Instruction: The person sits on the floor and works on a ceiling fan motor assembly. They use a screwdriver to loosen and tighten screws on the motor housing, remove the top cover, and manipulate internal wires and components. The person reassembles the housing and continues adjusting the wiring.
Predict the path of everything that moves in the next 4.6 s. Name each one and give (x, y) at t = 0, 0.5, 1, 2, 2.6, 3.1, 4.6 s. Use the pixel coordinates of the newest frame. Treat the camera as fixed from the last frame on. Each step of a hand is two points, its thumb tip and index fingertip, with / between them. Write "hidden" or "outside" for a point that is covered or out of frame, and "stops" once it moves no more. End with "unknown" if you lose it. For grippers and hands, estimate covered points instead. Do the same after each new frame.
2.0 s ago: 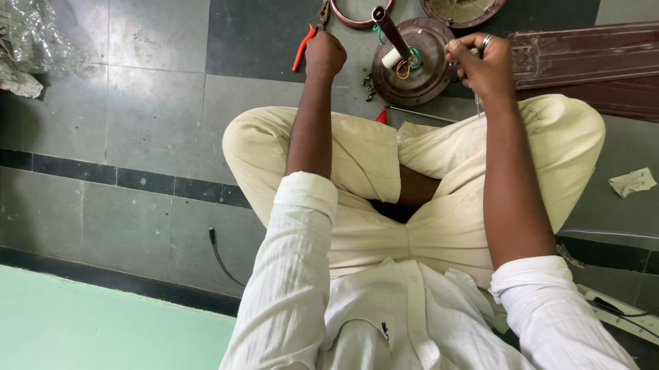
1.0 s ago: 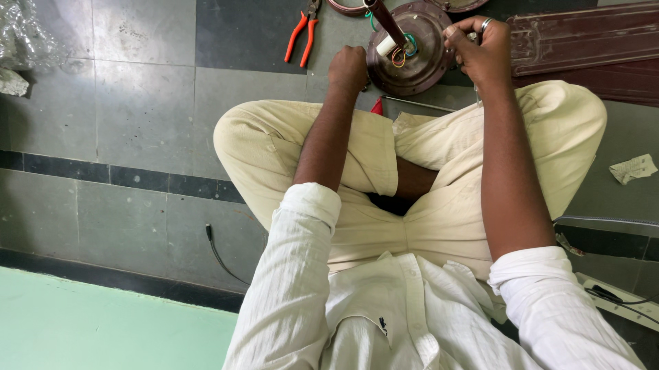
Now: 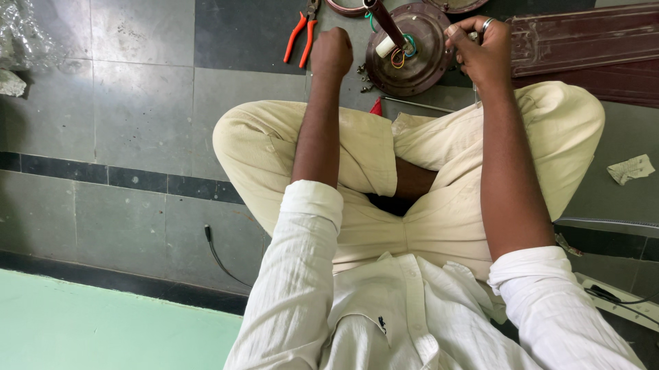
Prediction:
maroon fan motor with downrod: (409, 50) (409, 50) (411, 48) (409, 44) (403, 46) (405, 44) (410, 32)
clear-handled tester screwdriver: (475, 74) (485, 34) (484, 27) (475, 37) (434, 31) (442, 36) hidden
white cylindrical capacitor: (385, 47) (385, 47) (385, 47) (417, 43) (420, 29) (424, 31) (393, 56)
left hand: (345, 47)/(347, 48) (322, 40)/(324, 41) (383, 38)/(401, 6) outside (407, 3)/(399, 1) outside outside
right hand: (452, 27)/(452, 31) (494, 18)/outside (498, 5)/outside (474, 14)/(478, 5) (409, 48)/(430, 15) (420, 35)/(434, 14) (405, 66)/(406, 45)

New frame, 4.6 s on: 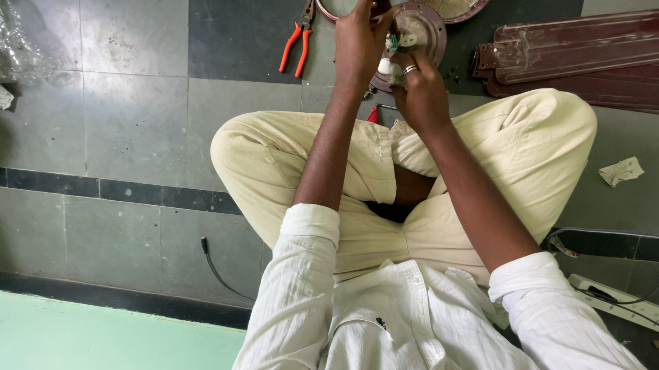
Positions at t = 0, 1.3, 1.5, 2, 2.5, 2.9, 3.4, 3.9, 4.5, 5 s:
clear-handled tester screwdriver: hidden (457, 53) (450, 49) (435, 47) (443, 50) (442, 57) (439, 59) (461, 44) (437, 53) (432, 55)
white cylindrical capacitor: (389, 68) (402, 32) (397, 34) (400, 34) (394, 42) (388, 102) stops
left hand: (392, 11)/outside (402, 46)/outside (399, 48)/(380, 2) (402, 45)/outside (403, 39)/outside (407, 34)/(391, 6) (409, 45)/(403, 24) (412, 61)/(409, 39) (396, 68)/(405, 39) (397, 64)/(405, 40)
right hand: (401, 77)/(402, 58) (453, 29)/(458, 14) (456, 33)/(467, 17) (437, 43)/(443, 34) (442, 51)/(442, 48) (437, 57)/(443, 46) (432, 60)/(439, 47) (454, 46)/(459, 34) (438, 49)/(447, 39) (431, 54)/(442, 41)

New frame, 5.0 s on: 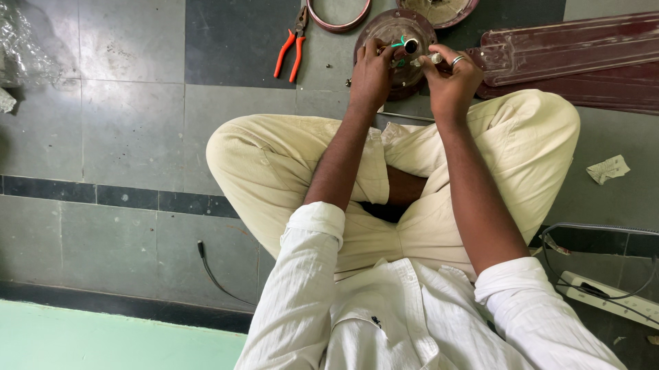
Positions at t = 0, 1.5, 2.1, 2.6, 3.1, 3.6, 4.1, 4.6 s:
left hand: (388, 70)/(396, 47) (387, 69)/(394, 46) (389, 69)/(396, 46) (388, 67)/(395, 46) (398, 88)/(372, 33) (393, 92)/(375, 32) stops
right hand: (421, 60)/(431, 48) (412, 65)/(422, 54) (408, 66)/(419, 54) (411, 61)/(416, 52) (412, 59)/(414, 49) (412, 62)/(415, 53) (413, 59)/(419, 42) (414, 60)/(418, 52)

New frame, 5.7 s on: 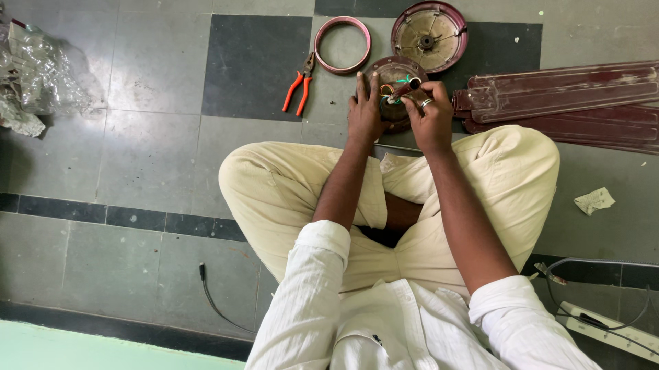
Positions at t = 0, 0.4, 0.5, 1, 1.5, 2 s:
left hand: (388, 128)/(374, 74) (388, 129)/(374, 74) (388, 129)/(374, 74) (388, 128)/(373, 74) (389, 129)/(372, 75) (406, 105)/(405, 85)
right hand: (403, 100)/(411, 94) (409, 97)/(416, 87) (409, 97)/(416, 87) (407, 100)/(412, 90) (406, 103)/(415, 90) (413, 107)/(414, 81)

